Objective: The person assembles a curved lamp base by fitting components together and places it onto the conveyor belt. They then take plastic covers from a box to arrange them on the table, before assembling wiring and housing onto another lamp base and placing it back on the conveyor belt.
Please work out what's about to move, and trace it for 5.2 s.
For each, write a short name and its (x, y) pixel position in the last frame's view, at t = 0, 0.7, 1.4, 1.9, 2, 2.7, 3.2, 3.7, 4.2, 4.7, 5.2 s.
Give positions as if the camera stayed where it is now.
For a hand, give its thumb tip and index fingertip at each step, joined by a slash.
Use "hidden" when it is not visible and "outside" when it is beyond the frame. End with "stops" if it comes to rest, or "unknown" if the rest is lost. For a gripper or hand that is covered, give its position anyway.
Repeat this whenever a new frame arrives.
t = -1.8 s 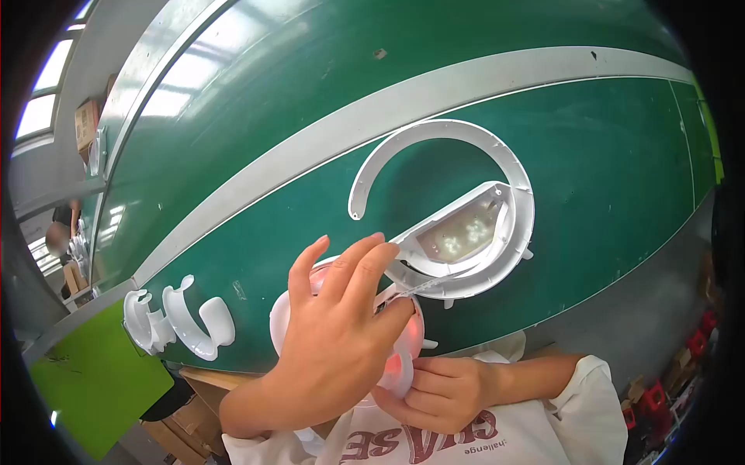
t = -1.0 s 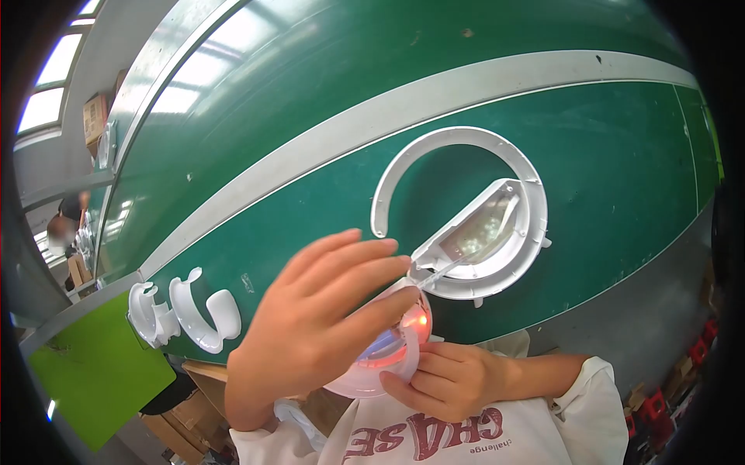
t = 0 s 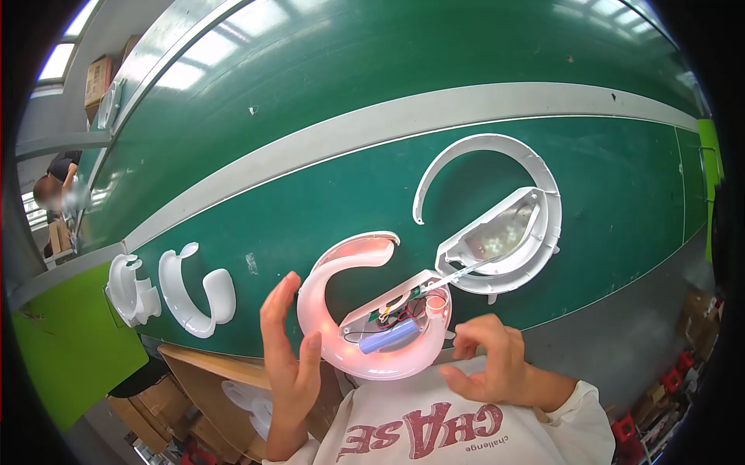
pink-lit curved lamp base with battery: (378, 316) (384, 310) (378, 340) (389, 340) (388, 341) (388, 339) (394, 348) (387, 342) (363, 308) (353, 291) (354, 288)
left hand: (316, 330)/(287, 284) (350, 251)/(348, 220) (357, 312)/(351, 266) (369, 314)/(359, 265) (356, 305)/(358, 264) (328, 336)/(328, 273) (331, 351)/(324, 296) (322, 319)/(330, 279) (314, 266)/(305, 233) (406, 323)/(431, 300) (383, 331)/(392, 321)
right hand: (434, 371)/(455, 326) (424, 349)/(455, 299) (439, 362)/(439, 303) (433, 360)/(442, 304) (428, 362)/(441, 304) (436, 371)/(444, 301) (449, 366)/(446, 300) (434, 356)/(440, 294) (485, 311)/(483, 301) (434, 313)/(428, 288) (423, 308)/(425, 281)

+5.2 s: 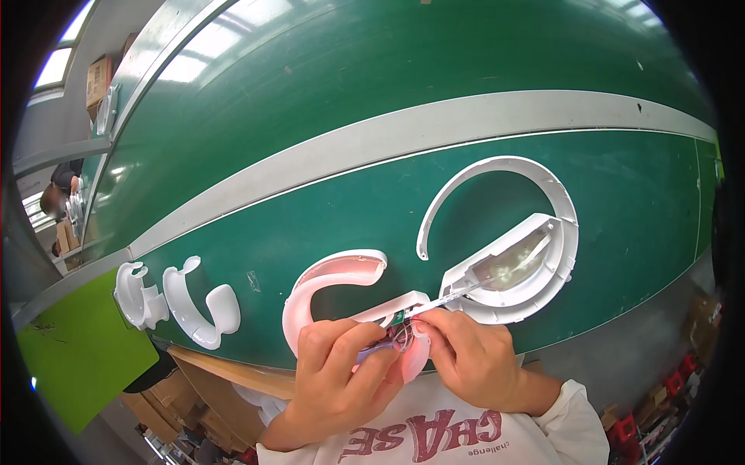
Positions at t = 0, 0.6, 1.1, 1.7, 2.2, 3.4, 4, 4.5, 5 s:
pink-lit curved lamp base with battery: (355, 317) (348, 321) (344, 329) (348, 332) (344, 319) (355, 315) (349, 318) (346, 318) (348, 312)
left hand: (384, 358)/(392, 354) (395, 335)/(393, 330) (396, 332)/(394, 315) (394, 342)/(399, 328) (399, 332)/(392, 324) (402, 339)/(399, 331) (400, 346)/(409, 336) (388, 351)/(396, 333) (388, 358)/(395, 333)

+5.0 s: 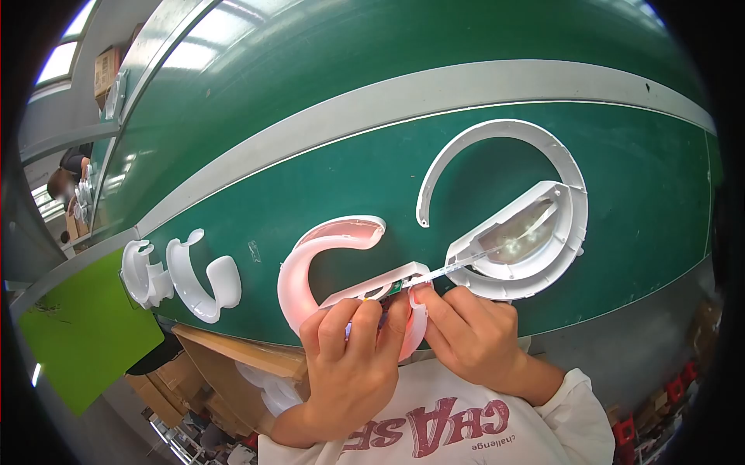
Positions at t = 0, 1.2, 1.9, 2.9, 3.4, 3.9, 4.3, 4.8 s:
pink-lit curved lamp base with battery: (352, 291) (291, 236) hidden hidden hidden hidden hidden hidden
white curved lamp housing half: (512, 222) (521, 106) outside hidden hidden hidden hidden hidden
left hand: (385, 331)/(393, 303) (338, 295)/(328, 287) (398, 161)/(391, 116) (434, 280)/(442, 256) (398, 279)/(404, 243) (404, 276)/(416, 237) (394, 267)/(423, 260) (395, 261)/(406, 236)
right hand: (434, 314)/(423, 286) (533, 203)/(580, 169) (519, 39)/outside (429, 270)/(415, 247) (398, 235)/(385, 225) (415, 222)/(398, 220) (399, 220)/(384, 217) (407, 216)/(394, 214)

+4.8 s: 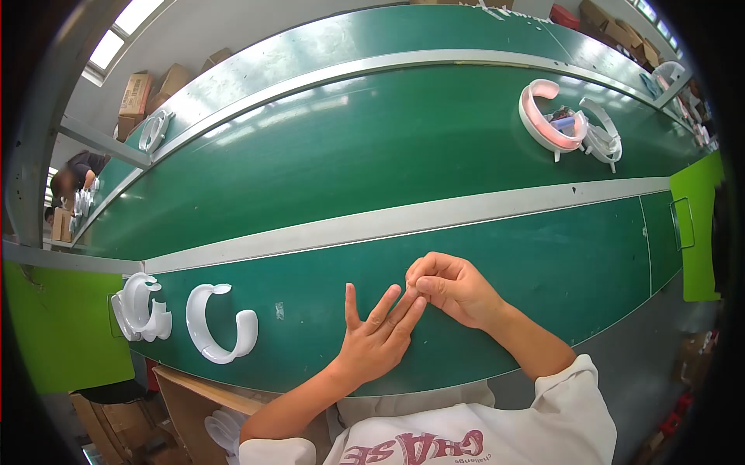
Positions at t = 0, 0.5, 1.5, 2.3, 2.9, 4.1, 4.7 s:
white C-shaped plastic cover: hidden hidden hidden hidden (185, 407) (359, 296) (358, 290)
white C-shaped plastic cover: hidden hidden hidden hidden (163, 428) (240, 281) (313, 331)
left hand: (402, 325)/(417, 300) (402, 350)/(384, 339) (359, 325)/(358, 300) (291, 421)/(266, 400) (204, 425)/(188, 424) (250, 332)/(247, 314) (356, 360)/(368, 357)
right hand: (424, 284)/(416, 282) (397, 343)/(378, 294) (425, 265)/(426, 228) (412, 275)/(400, 276) (412, 282)/(399, 280) (429, 296)/(421, 280) (402, 362)/(396, 352)

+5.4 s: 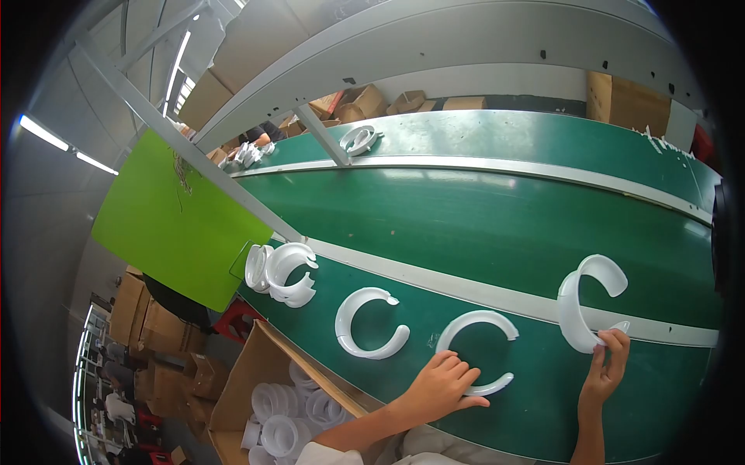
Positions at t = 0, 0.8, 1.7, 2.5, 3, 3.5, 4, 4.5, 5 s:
white C-shaped plastic cover: (471, 351) (372, 316) stops
white C-shaped plastic cover: (587, 305) (520, 337) (534, 321) (533, 331) (528, 348) (531, 337) (538, 330) (541, 324) (537, 331)
left hand: (485, 401)/(475, 374) (439, 379)/(445, 335) (527, 340)/(533, 319) (517, 321)/(519, 292) (506, 310)/(521, 309) (509, 310)/(523, 297) (515, 314)/(523, 287) (517, 315)/(522, 289) (517, 321)/(518, 299)
right hand: (600, 347)/(601, 337) (532, 379)/(531, 371) (539, 369)/(546, 344) (542, 370)/(574, 327) (536, 376)/(568, 336) (535, 375)/(560, 339) (546, 371)/(591, 331) (549, 363)/(582, 324) (555, 362)/(578, 328)

